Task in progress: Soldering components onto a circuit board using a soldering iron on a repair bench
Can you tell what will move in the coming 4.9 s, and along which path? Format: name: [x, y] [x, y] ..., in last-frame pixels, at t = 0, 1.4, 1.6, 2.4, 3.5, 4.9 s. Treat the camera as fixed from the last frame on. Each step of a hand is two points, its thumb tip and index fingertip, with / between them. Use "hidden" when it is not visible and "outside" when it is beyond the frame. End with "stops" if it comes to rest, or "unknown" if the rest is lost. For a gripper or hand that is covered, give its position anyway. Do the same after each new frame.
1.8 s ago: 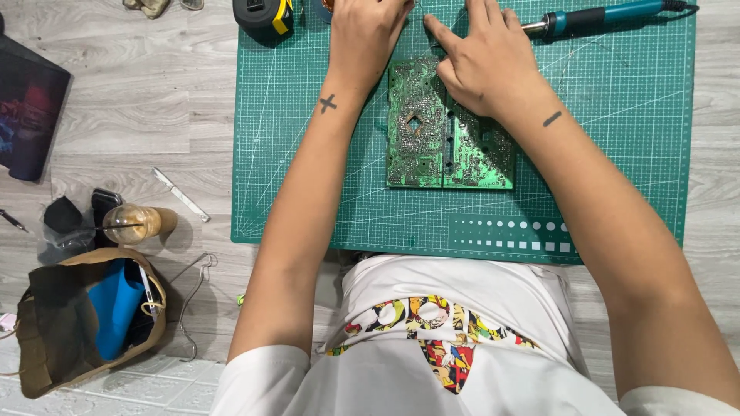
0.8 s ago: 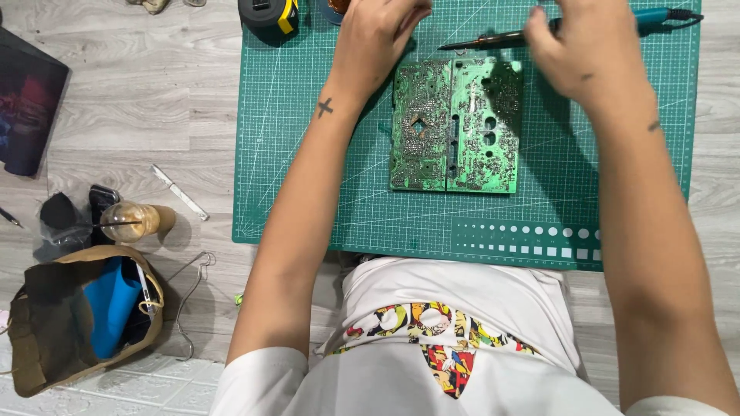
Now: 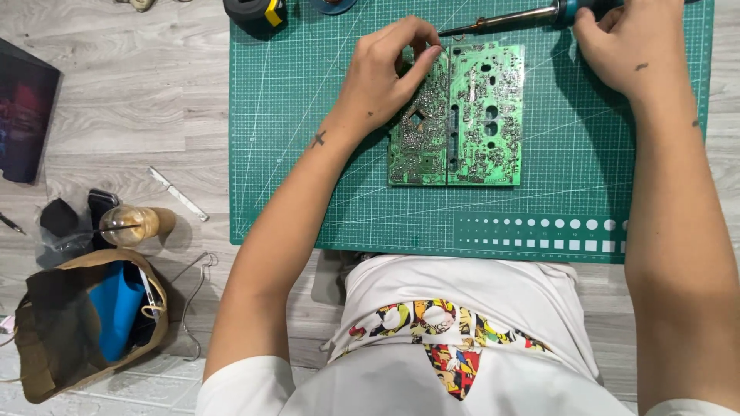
teal and black soldering iron: [567, 9] [573, 11] [602, 8] [620, 8] [602, 16] [613, 7]
left hand: [438, 47]/[435, 48] [444, 57]/[442, 59] [445, 58]/[442, 59] [444, 60]/[443, 61] [442, 58]/[441, 59] [448, 40]/[445, 42]
right hand: [584, 13]/[605, 29] outside outside outside [596, 1]/[580, 17] outside

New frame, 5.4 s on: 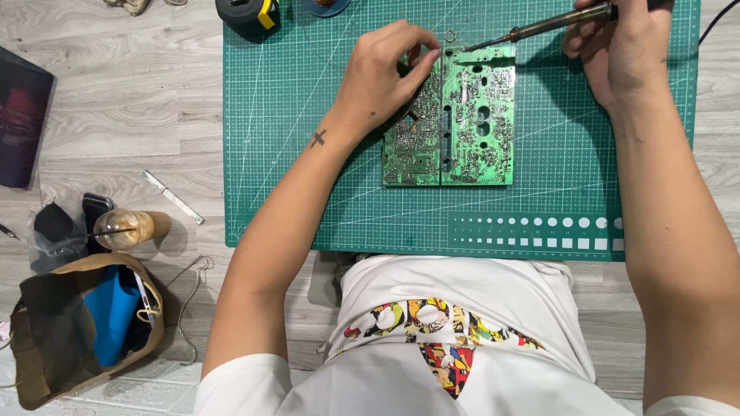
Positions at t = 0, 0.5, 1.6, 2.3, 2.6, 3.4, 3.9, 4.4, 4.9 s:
teal and black soldering iron: [608, 9] [602, 21] [601, 19] [598, 26] [588, 33] [614, 17] [564, 53] [517, 84] [528, 70]
left hand: [436, 50]/[434, 54] [432, 79]/[433, 85] [427, 101]/[430, 108] [425, 100]/[428, 108] [426, 102]/[427, 109] [426, 101]/[429, 107] [442, 71]/[446, 65] [450, 85]/[457, 66] [453, 76]/[458, 70]
right hand: outside/[598, 2] outside/[589, 10] [578, 4]/[574, 24] [561, 24]/[542, 47] [552, 28]/[537, 49] outside/[555, 25] [495, 57]/[522, 47] [468, 79]/[489, 80] [473, 73]/[497, 65]

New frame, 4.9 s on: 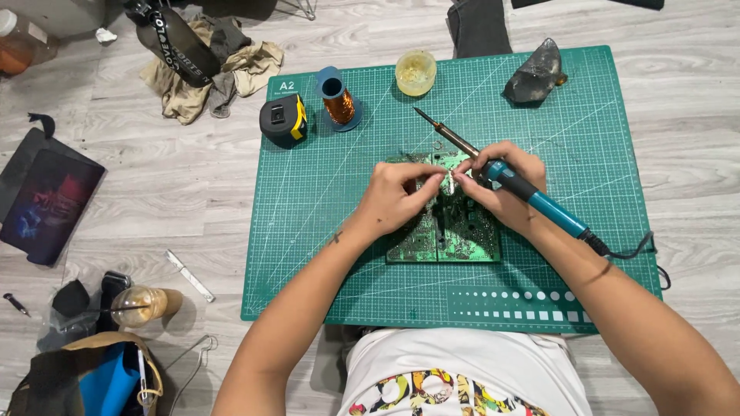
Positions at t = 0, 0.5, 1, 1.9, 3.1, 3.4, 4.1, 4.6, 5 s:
teal and black soldering iron: [497, 171] [499, 170] [535, 142] [545, 131] [566, 133] [566, 134] [553, 135] stops
thin piece of copper wire: [449, 172] [453, 168] [429, 152] [423, 142] [425, 147] [426, 154] [419, 153] stops
left hand: [442, 174]/[446, 170] [447, 171]/[452, 166] [424, 155]/[426, 155] [419, 144]/[421, 142] [421, 149]/[424, 149] [422, 156]/[425, 156] [436, 167]/[440, 164] stops
right hand: [457, 172]/[474, 167] [459, 168]/[475, 163] [506, 129]/[509, 122] [522, 122]/[519, 133] [531, 120]/[537, 124] [529, 125]/[527, 138] [520, 132]/[524, 143] stops

